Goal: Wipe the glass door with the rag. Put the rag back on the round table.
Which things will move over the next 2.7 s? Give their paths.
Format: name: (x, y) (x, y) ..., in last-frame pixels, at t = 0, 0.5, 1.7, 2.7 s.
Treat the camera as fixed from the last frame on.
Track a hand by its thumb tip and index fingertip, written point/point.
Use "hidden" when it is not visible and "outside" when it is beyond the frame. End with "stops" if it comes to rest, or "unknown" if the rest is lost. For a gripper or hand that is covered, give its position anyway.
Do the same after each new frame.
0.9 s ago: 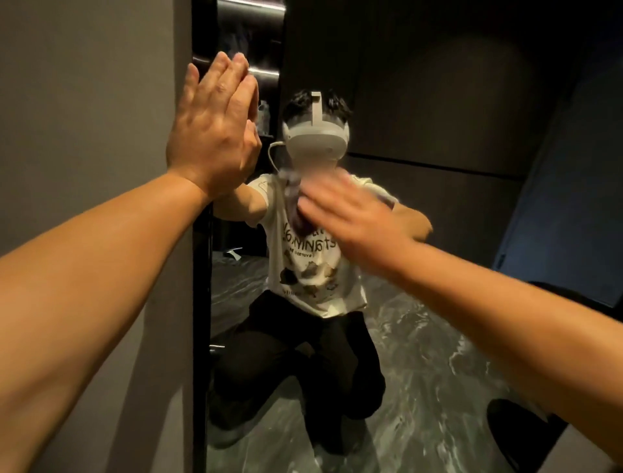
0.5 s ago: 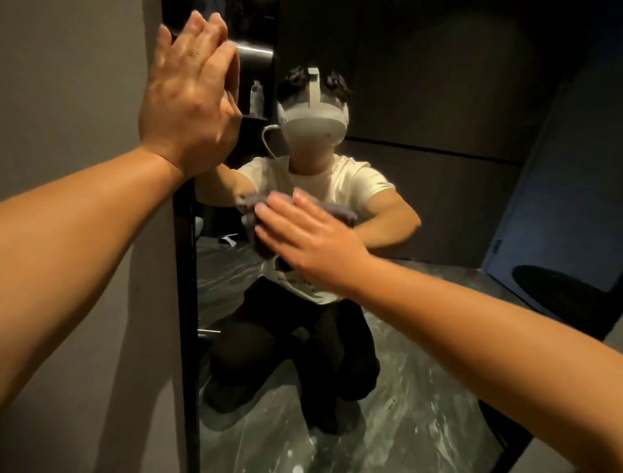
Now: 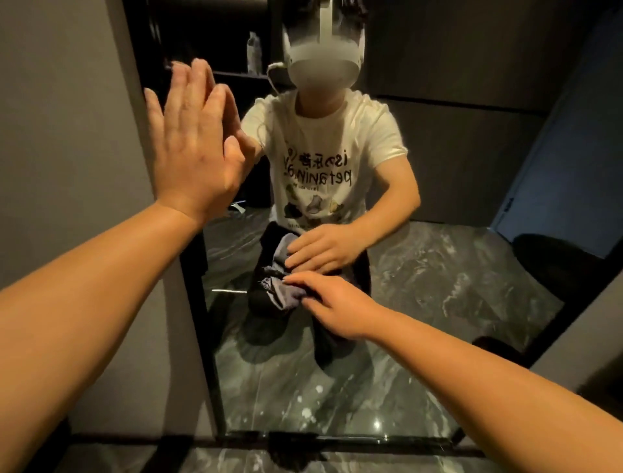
gray-purple rag: (284, 291) (444, 128) outside outside
left hand: (234, 141)/(220, 90) (401, 92)/(406, 92) outside outside
right hand: (303, 304)/(282, 284) (406, 125)/(402, 113) outside outside

